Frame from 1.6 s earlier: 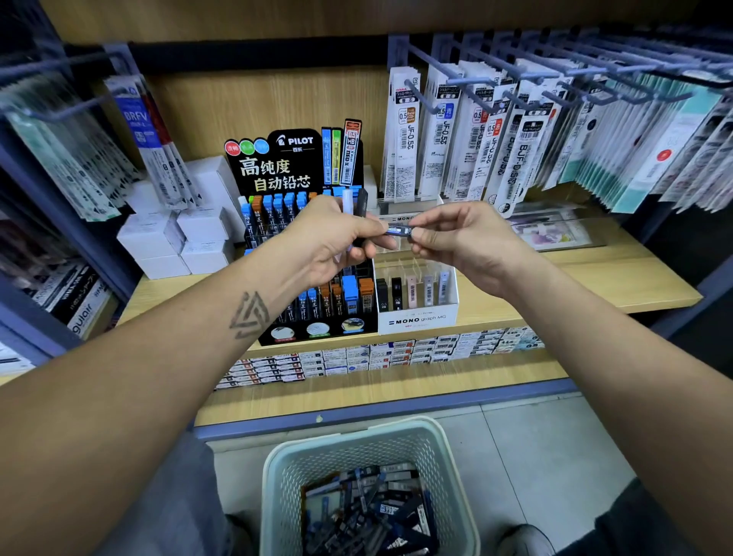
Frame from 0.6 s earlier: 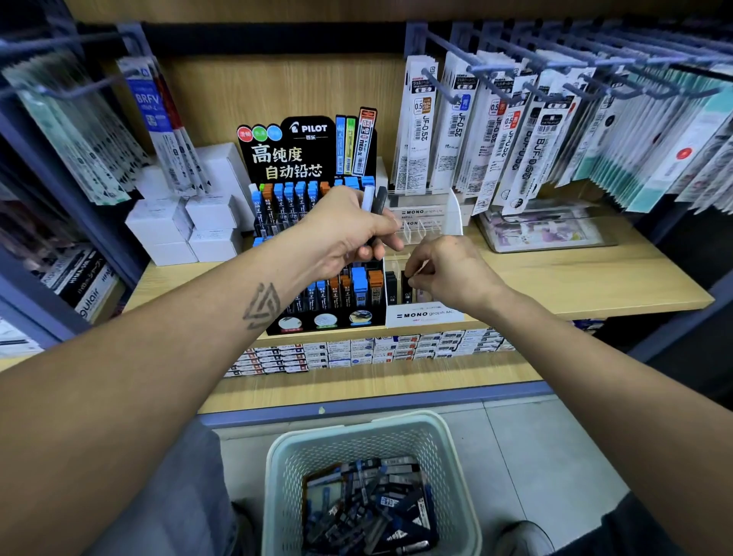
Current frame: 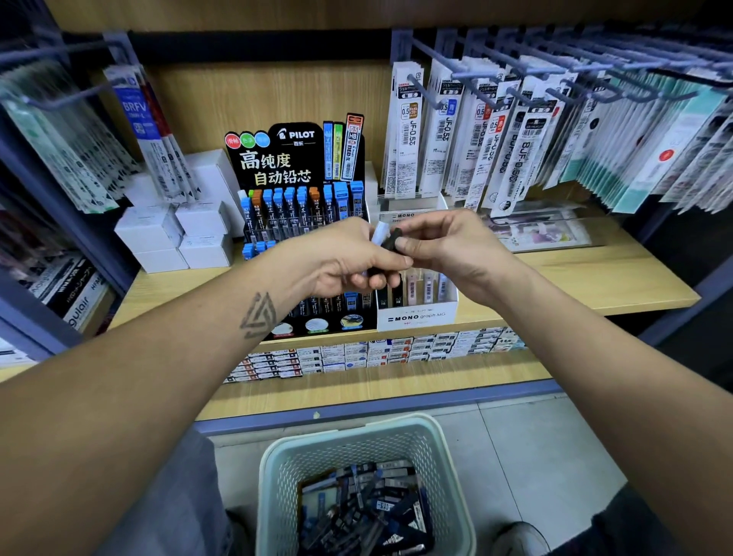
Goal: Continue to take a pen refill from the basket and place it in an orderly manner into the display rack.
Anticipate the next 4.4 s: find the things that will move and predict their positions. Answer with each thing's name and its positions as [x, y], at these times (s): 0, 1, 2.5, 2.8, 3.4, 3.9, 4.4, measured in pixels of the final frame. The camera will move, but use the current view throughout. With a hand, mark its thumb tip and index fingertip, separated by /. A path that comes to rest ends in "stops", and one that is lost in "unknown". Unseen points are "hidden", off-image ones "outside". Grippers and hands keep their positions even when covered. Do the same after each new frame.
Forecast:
dark grey lead refill case: [388, 244] [421, 241] [384, 240] [379, 251] [377, 250] hidden hidden
pale blue lead refill case: [379, 234] [385, 224] [338, 186] [334, 185] [337, 190] [361, 224] [408, 229]
left hand: [407, 269]/[402, 265] [408, 251]/[402, 247] [368, 211]/[363, 212] [363, 211]/[358, 211] [361, 218]/[356, 217] [386, 258]/[382, 249] [390, 232]/[393, 231]
right hand: [398, 248]/[394, 234] [418, 241]/[415, 223] [393, 223]/[381, 217] [386, 233]/[372, 230] [386, 228]/[379, 225] [372, 221]/[369, 213] [427, 244]/[421, 228]

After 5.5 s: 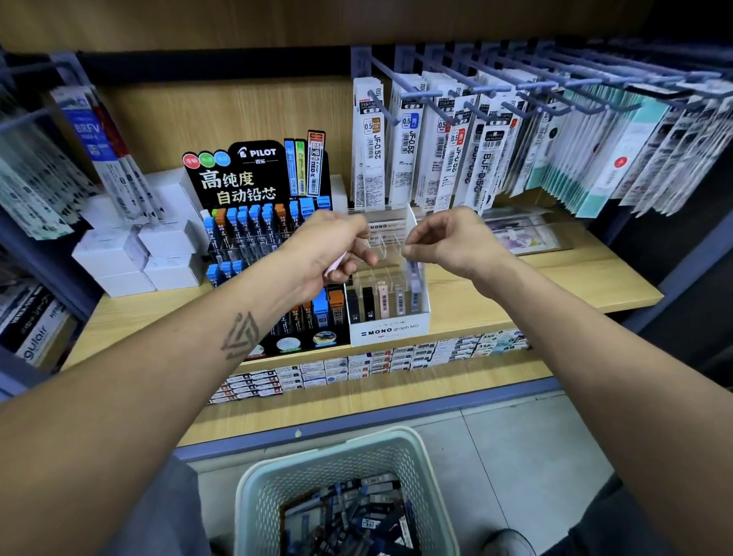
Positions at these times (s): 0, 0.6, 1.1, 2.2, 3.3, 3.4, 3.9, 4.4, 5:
pale blue lead refill case: [413, 273] [415, 294] [418, 296] [417, 299] [417, 292] stops
pink lead refill case: [336, 265] hidden hidden [356, 287] [361, 267] [364, 261] [377, 240] [387, 257] [390, 292]
left hand: [364, 238]/[366, 238] [374, 248]/[375, 246] [376, 254]/[379, 253] [368, 276]/[376, 261] [374, 265]/[380, 269] [372, 259]/[377, 255] [374, 250]/[371, 238] [370, 282]/[375, 259] [356, 337]/[364, 337]
right hand: [405, 255]/[412, 250] [420, 289]/[414, 285] [422, 285]/[417, 286] [421, 286]/[416, 285] [382, 253]/[376, 239] [388, 251]/[379, 233] [391, 258]/[383, 249] [399, 257]/[397, 245] [389, 283]/[383, 280]

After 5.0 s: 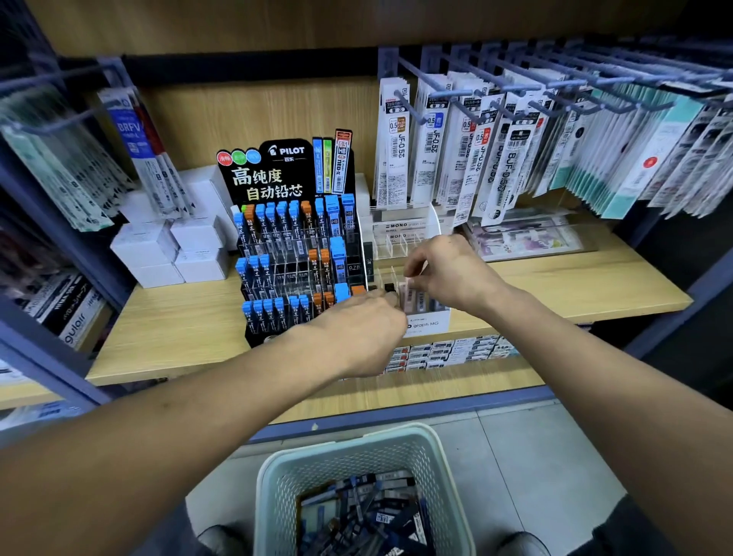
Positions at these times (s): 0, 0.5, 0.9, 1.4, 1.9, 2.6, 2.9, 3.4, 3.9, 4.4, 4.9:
bunch of lead refill cases: hidden hidden hidden hidden hidden hidden [339, 503] [338, 516] [336, 515] [334, 504] [332, 488]
left hand: [377, 331]/[385, 331] [381, 327]/[385, 328] [371, 306]/[387, 308] [318, 481]/[317, 485] outside/[316, 508] [359, 543]/[336, 520] [358, 518]/[356, 511] [359, 492]/[344, 510] [349, 506]/[350, 508] [351, 504]/[351, 506] [356, 477]/[334, 473]
right hand: [410, 280]/[404, 276] [417, 288]/[405, 292] [420, 269]/[409, 269] [370, 466]/[365, 468] [394, 550]/[382, 474] [362, 550]/[377, 489] [350, 536]/[357, 514] [355, 535]/[351, 507] [368, 517]/[359, 507] [382, 513]/[368, 507] [381, 510]/[358, 492]

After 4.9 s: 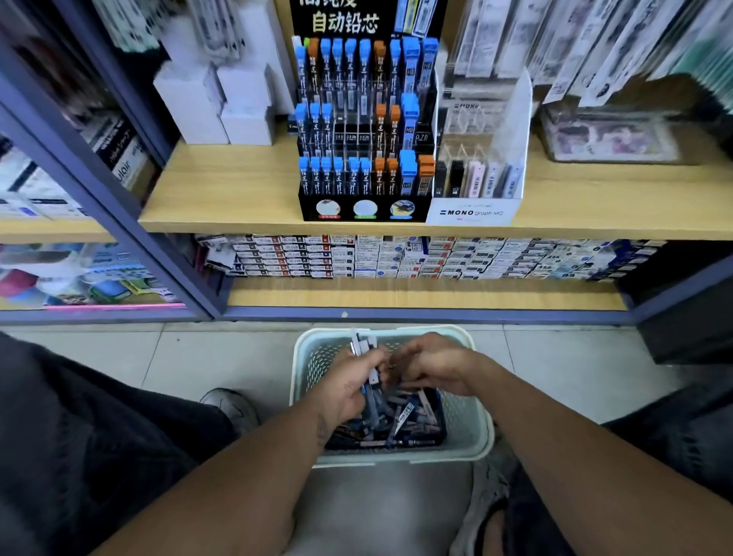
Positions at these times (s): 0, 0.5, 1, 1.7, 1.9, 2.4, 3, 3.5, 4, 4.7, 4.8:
bunch of lead refill cases: [366, 361] [364, 363] [369, 249] [296, 52] [288, 54] [282, 60] [246, 27] [270, 65] [270, 84] [312, 95] [319, 93]
blue-capped lead tube: [395, 369] [400, 353] [414, 231] [370, 82] [350, 86] [337, 118] hidden hidden hidden hidden hidden
blue-capped lead tube: hidden hidden hidden hidden hidden hidden [297, 99] [337, 80] [340, 113] hidden hidden
white lead refill case: hidden hidden hidden hidden hidden hidden hidden hidden hidden [334, 54] [353, 76]
left hand: [392, 354]/[368, 350] [391, 358]/[381, 358] [406, 243]/[411, 250] [334, 58]/[326, 51] [327, 54]/[318, 47] [320, 62]/[311, 55] [275, 23]/[265, 11] [293, 45]/[284, 33] [300, 66]/[285, 54] [365, 86]/[365, 82] [371, 78]/[375, 86]
right hand: [412, 384]/[391, 367] [409, 341]/[401, 337] [448, 217]/[439, 213] [374, 53]/[370, 40] [351, 61]/[350, 53] [340, 105]/[336, 103] [300, 122]/[289, 80] [344, 66]/[345, 55] [338, 89]/[342, 80] [350, 62]/[346, 49] [372, 60]/[367, 42]

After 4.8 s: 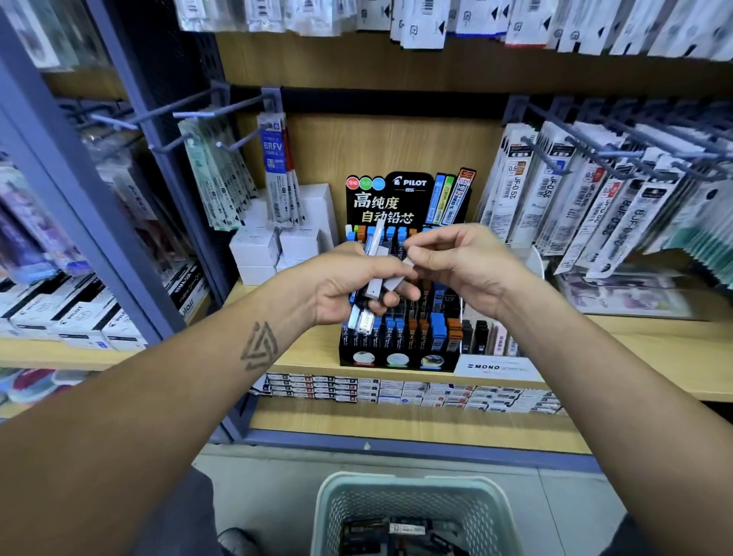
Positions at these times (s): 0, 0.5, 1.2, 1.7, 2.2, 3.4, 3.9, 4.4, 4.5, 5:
bunch of lead refill cases: [368, 281] [403, 261] [455, 281] [464, 294] [462, 299] [457, 312] [457, 339] [446, 306] [445, 306] [456, 307]
white lead refill case: [397, 276] [457, 257] [525, 271] [536, 325] [523, 335] stops
white lead refill case: hidden hidden hidden hidden hidden [467, 273] [482, 299] [504, 278] [507, 279] [500, 297]
left hand: [410, 274]/[412, 276] [439, 280]/[437, 273] [489, 288]/[487, 286] [503, 293]/[495, 290] [499, 299]/[498, 293] [500, 310]/[484, 304] [503, 339]/[496, 331] [488, 285]/[485, 287] [489, 281]/[484, 284] [496, 292]/[489, 289]
right hand: [411, 259]/[407, 246] [480, 268]/[472, 245] [548, 265]/[546, 252] [540, 315]/[537, 307] [528, 324]/[521, 320] [510, 309]/[505, 305] [484, 290]/[481, 279] [516, 293]/[517, 274] [509, 299]/[513, 279] [512, 317]/[498, 287]

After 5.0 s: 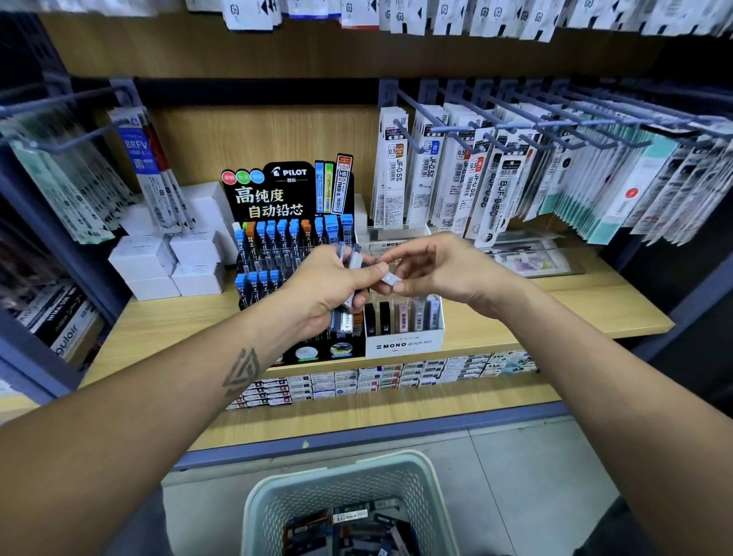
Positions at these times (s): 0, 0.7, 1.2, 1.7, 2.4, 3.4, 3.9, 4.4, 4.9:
bunch of lead refill cases: [347, 292] [352, 297] [345, 290] [342, 291] [345, 317] [338, 288] [340, 288] [342, 292] [343, 309]
white lead refill case: [387, 276] [425, 268] [413, 264] [410, 270] hidden [409, 277] hidden hidden hidden
white lead refill case: hidden hidden [349, 271] [347, 273] [370, 272] [418, 240] [411, 268] [411, 275] hidden
left hand: [381, 272]/[377, 270] [386, 276]/[381, 280] [380, 267]/[378, 269] [377, 269]/[375, 271] [382, 246]/[386, 279] [372, 255]/[369, 256] [377, 261]/[372, 263] [379, 266]/[376, 269] [364, 253]/[367, 266]
right hand: [398, 294]/[381, 267] [427, 259]/[428, 250] [414, 249]/[410, 242] [419, 259]/[412, 256] [381, 276]/[376, 260] [423, 230]/[424, 225] [411, 261]/[410, 253] [421, 273]/[414, 262] [354, 278]/[353, 273]

